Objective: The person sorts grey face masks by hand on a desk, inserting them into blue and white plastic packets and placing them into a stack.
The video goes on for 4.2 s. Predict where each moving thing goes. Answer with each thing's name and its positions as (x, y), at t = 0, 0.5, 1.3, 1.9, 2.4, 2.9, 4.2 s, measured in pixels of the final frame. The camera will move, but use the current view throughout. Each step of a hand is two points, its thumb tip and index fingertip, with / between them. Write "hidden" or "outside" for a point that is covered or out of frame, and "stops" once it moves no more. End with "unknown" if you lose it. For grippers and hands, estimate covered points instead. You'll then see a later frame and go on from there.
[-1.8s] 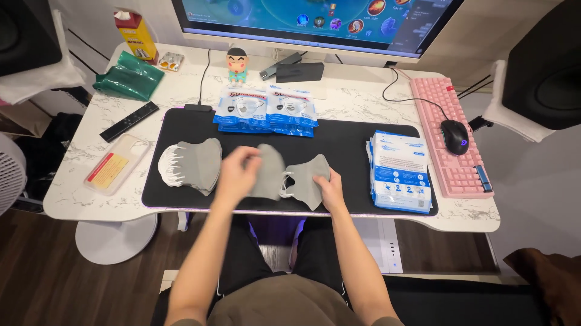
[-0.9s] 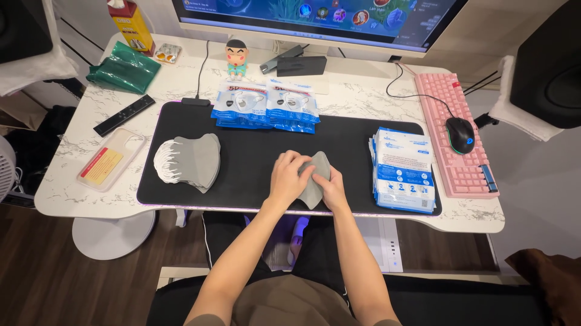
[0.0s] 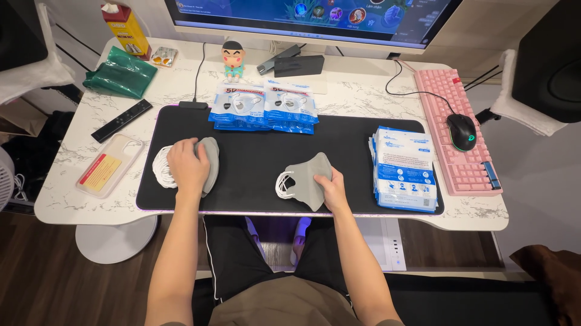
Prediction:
bunch of grey face masks: (309, 181) (308, 181) (309, 181) (318, 183) (297, 178) (308, 180) (311, 177)
grey face mask: (209, 163) (208, 162) (247, 166) (315, 178) (299, 176) (310, 181) (303, 177)
blue and white plastic packet: (405, 168) (405, 168) (405, 168) (405, 168) (405, 168) (407, 168) (274, 162)
left hand: (199, 144)/(197, 141) (202, 144)/(198, 143) (243, 154)/(244, 154) (318, 163)/(315, 162) (341, 165)/(345, 153) (386, 171)/(374, 166) (294, 174)/(297, 159)
right hand: (314, 174)/(313, 171) (313, 174)/(314, 172) (313, 174)/(314, 172) (334, 161)/(316, 170) (313, 174)/(314, 173) (318, 175)/(318, 173) (310, 172)/(309, 168)

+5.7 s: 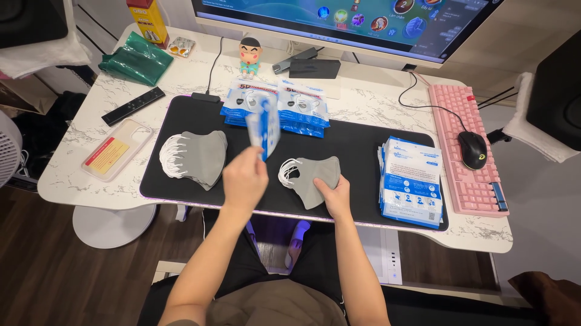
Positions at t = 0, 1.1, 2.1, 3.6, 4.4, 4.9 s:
bunch of grey face masks: (313, 179) (337, 174) (326, 179) hidden hidden hidden
grey face mask: (313, 179) (337, 174) hidden hidden hidden hidden
blue and white plastic packet: (264, 127) (272, 162) (286, 152) (317, 174) (307, 187) (300, 196)
left hand: (255, 158)/(263, 150) (295, 182)/(298, 180) (306, 179)/(315, 169) (334, 203)/(338, 201) (292, 172)/(294, 170) (283, 167)/(286, 172)
right hand: (312, 178)/(316, 173) (340, 175)/(345, 163) (316, 178)/(322, 181) (326, 182)/(334, 175) (333, 171)/(331, 168) (323, 174)/(322, 177)

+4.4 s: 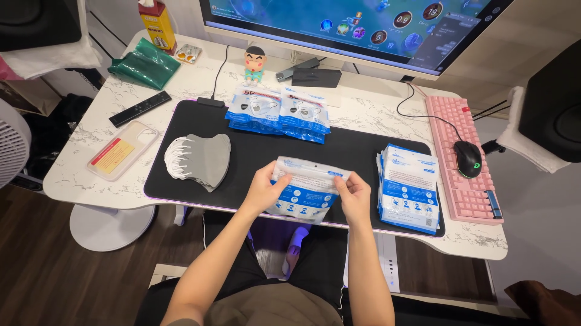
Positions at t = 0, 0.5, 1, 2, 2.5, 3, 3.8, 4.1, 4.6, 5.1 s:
blue and white plastic packet: (307, 190) (299, 199) (295, 202) (300, 204) (314, 178) (236, 69) (217, 100) stops
stack of empty blue and white packets: (409, 188) (409, 188) (409, 188) (409, 188) (409, 188) (409, 188) (410, 184) (410, 183) (407, 170) (362, 176)
left hand: (293, 175)/(295, 173) (284, 170)/(286, 175) (288, 174)/(289, 178) (296, 179)/(297, 180) (297, 200)/(297, 166) (223, 93)/(229, 80) (329, 171)/(344, 158) (343, 201)/(357, 193) (367, 187)/(358, 175) (325, 163)/(317, 166)
right hand: (332, 175)/(330, 172) (322, 179)/(321, 181) (313, 184)/(315, 186) (317, 185)/(318, 189) (346, 170)/(343, 172) (345, 185)/(355, 173) (376, 203)/(396, 201) (384, 200)/(388, 196) (431, 192)/(440, 183) (351, 195)/(352, 186)

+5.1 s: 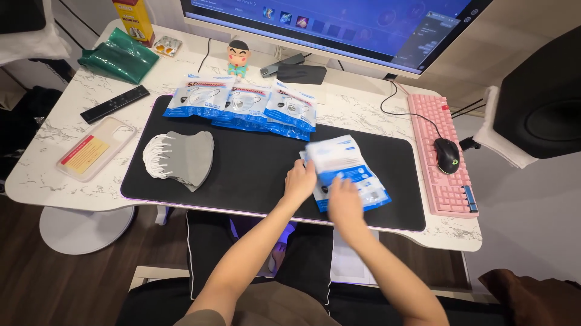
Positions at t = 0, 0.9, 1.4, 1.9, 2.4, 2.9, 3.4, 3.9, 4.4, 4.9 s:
stack of empty blue and white packets: (347, 174) (344, 176) (399, 169) (394, 178) (394, 179) (392, 181) (394, 182) (404, 187) (391, 189) (388, 175)
left hand: (311, 161)/(303, 164) (326, 182)/(309, 172) (328, 180)/(316, 169) (321, 180)/(316, 171) (319, 181)/(315, 171) (359, 192)/(360, 184) (387, 182)/(374, 181) (391, 189)/(377, 182) (373, 190)/(358, 179) (375, 179)/(357, 165)
right hand: (337, 193)/(337, 183) (344, 179)/(357, 176) (408, 176)/(427, 163) (366, 186)/(371, 173) (363, 191)/(374, 178) (397, 172)/(425, 178) (397, 179)/(420, 184) (411, 185)/(430, 190) (395, 188)/(413, 193) (398, 170)/(418, 176)

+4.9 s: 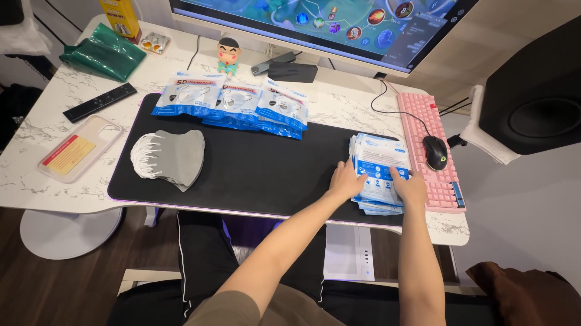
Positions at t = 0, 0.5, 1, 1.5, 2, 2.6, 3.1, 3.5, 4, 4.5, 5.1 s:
grey face mask: (182, 158) (182, 158) (182, 158) (182, 158) (195, 156) (203, 157) (289, 175) (299, 177) stops
left hand: (367, 177)/(349, 163) (369, 189)/(351, 181) (245, 156)/(250, 149) (191, 142)/(184, 131) (192, 142)/(186, 131) (191, 144)/(196, 130) (285, 160)/(285, 149) (298, 164)/(293, 146) (202, 134)/(203, 122) (193, 140)/(190, 133) (193, 141)/(188, 132)
right hand: (389, 168)/(408, 174) (394, 164)/(417, 162) (338, 153)/(346, 145) (295, 172)/(298, 167) (302, 174)/(301, 170) (296, 169)/(294, 164) (307, 166)/(295, 164) (295, 171)/(295, 173) (298, 167)/(297, 168) stops

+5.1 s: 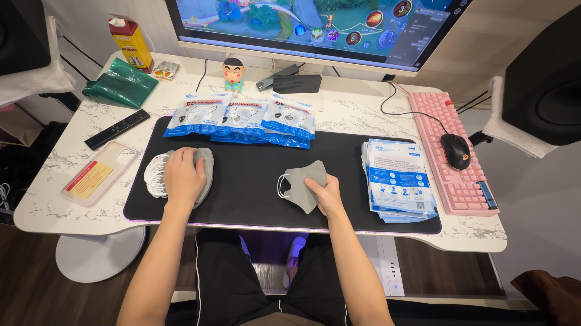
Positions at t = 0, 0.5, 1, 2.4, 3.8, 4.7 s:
grey face mask: (205, 172) (205, 172) (204, 172) (310, 187) (300, 180) (303, 183)
grey face mask: hidden hidden hidden (192, 173) (203, 173) (214, 164)
left hand: (200, 159)/(195, 151) (200, 158)/(193, 153) (200, 160)/(193, 156) (312, 170)/(307, 167) (201, 161)/(193, 153) (207, 154)/(207, 154)

